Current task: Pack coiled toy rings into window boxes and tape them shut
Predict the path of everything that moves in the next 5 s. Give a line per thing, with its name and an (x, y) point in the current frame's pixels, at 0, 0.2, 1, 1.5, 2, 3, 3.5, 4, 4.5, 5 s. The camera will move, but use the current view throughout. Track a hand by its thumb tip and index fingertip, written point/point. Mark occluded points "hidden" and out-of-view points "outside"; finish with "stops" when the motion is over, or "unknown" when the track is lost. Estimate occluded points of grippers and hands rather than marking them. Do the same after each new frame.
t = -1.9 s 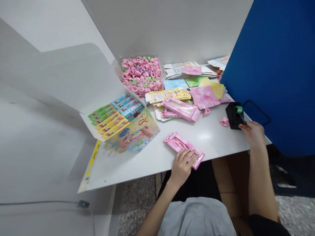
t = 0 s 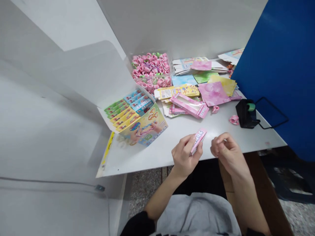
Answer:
pink window box with toy rings: (197, 142) (197, 141) (200, 142) (202, 142) (202, 142) (202, 142) (206, 150) (197, 141) (193, 132) (194, 133)
left hand: (199, 144)/(197, 138) (200, 144)/(195, 137) (203, 148)/(206, 143) (202, 147)/(199, 140) (203, 148)/(201, 142) (199, 150)/(202, 138) (203, 162)/(199, 141) (192, 132)/(181, 119) (191, 136)/(194, 126) (189, 137)/(198, 126)
right hand: (218, 143)/(217, 142) (208, 143)/(210, 139) (204, 141)/(211, 141) (206, 144)/(214, 145) (205, 141)/(213, 142) (203, 145)/(212, 142) (207, 151)/(205, 138) (216, 156)/(203, 150) (241, 125)/(261, 117) (241, 127)/(252, 119)

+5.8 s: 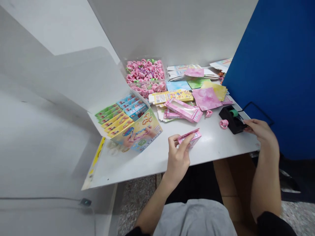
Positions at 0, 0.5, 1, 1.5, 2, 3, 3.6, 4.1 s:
left hand: (186, 144)/(194, 134) (184, 143)/(193, 133) (185, 143)/(193, 133) (186, 143)/(193, 133) (185, 143)/(193, 133) (193, 144)/(194, 134) (197, 143)/(196, 138) (197, 143)/(197, 138)
right hand: (240, 122)/(243, 123) (243, 124)/(247, 125) (244, 123)/(249, 124) (242, 127)/(248, 127) (240, 127)/(246, 128) (239, 138)/(238, 137) (212, 138)/(205, 137) (209, 137)/(204, 138)

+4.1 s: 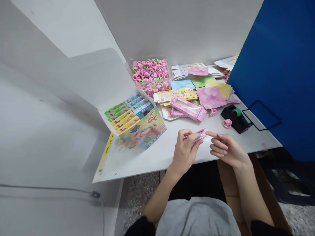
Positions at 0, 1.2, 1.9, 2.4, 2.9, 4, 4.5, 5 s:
pink window box with toy rings: (197, 137) (197, 138) (205, 144) (204, 143) (205, 142) stops
left hand: (201, 141)/(201, 135) (201, 142)/(204, 132) (211, 160)/(204, 126) (213, 154)/(199, 130) (214, 154)/(199, 130) stops
right hand: (214, 135)/(208, 136) (207, 140)/(201, 127) (206, 142)/(199, 139) (251, 121)/(251, 122) (245, 120)/(250, 121) (250, 123)/(255, 121) unknown

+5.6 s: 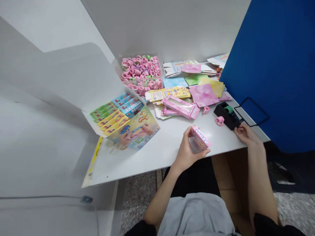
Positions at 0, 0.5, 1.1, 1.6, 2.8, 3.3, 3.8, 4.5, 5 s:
pink window box with toy rings: (199, 139) (192, 146) (197, 150) (198, 149) (187, 166) (166, 102) (131, 67) (105, 85) (113, 84)
colorful display carton with white lid: (125, 122) (125, 122) (125, 122) (125, 122) (125, 122) (125, 122) (125, 122) (125, 122) (127, 128)
left hand: (209, 152)/(194, 127) (206, 155)/(183, 138) (194, 154)/(202, 146) (193, 153)/(205, 145) (184, 154)/(179, 128) (116, 102)/(131, 102) (129, 108)/(127, 95) (123, 117)/(120, 116) (120, 119)/(120, 122)
right hand: (238, 120)/(243, 125) (239, 131)/(237, 133) (217, 144)/(208, 145) (216, 142)/(208, 143) (196, 164)/(191, 138) (163, 100)/(178, 57) (134, 68)/(130, 27) (119, 84)/(65, 52) (115, 73)/(85, 50)

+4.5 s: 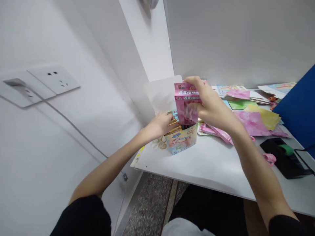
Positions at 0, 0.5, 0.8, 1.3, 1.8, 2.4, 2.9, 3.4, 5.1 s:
pink window box with toy rings: (187, 104) (187, 103) (188, 103) (189, 113) (189, 118) (186, 119) (187, 126) (188, 124) (190, 122)
left hand: (177, 124)/(174, 123) (177, 125)/(175, 127) (178, 126)/(180, 126) (179, 126)/(183, 121) (176, 127)/(179, 126) (176, 126)/(179, 126) (175, 126)/(177, 126) (178, 125)/(180, 123) outside
right hand: (194, 104)/(179, 85) (191, 96)/(183, 82) (191, 98)/(182, 86) (193, 111)/(186, 100) (193, 114)/(187, 108) (197, 114)/(187, 109) (191, 122)/(188, 122) (191, 118)/(184, 119) (275, 161)/(273, 160)

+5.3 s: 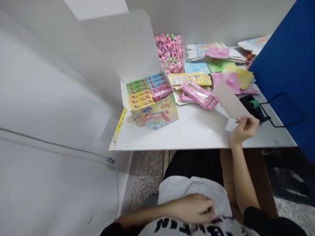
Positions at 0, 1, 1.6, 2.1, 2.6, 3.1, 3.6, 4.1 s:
white backing card: (231, 102) (201, 122) (202, 127) (203, 128) (203, 128) (201, 133) (201, 131) (200, 135)
left hand: (221, 222)/(211, 216) (190, 134)/(191, 127) (198, 176)/(200, 173) (191, 160)/(192, 165) (218, 161)/(219, 158) (202, 157)/(206, 151) (194, 142)/(195, 140) (194, 152)/(195, 133)
right hand: (246, 117)/(244, 117) (228, 141)/(247, 125) (212, 141)/(209, 137) (235, 151)/(238, 149) (238, 141)/(240, 140) (211, 147)/(209, 144) (211, 140)/(208, 139) (211, 146)/(208, 141)

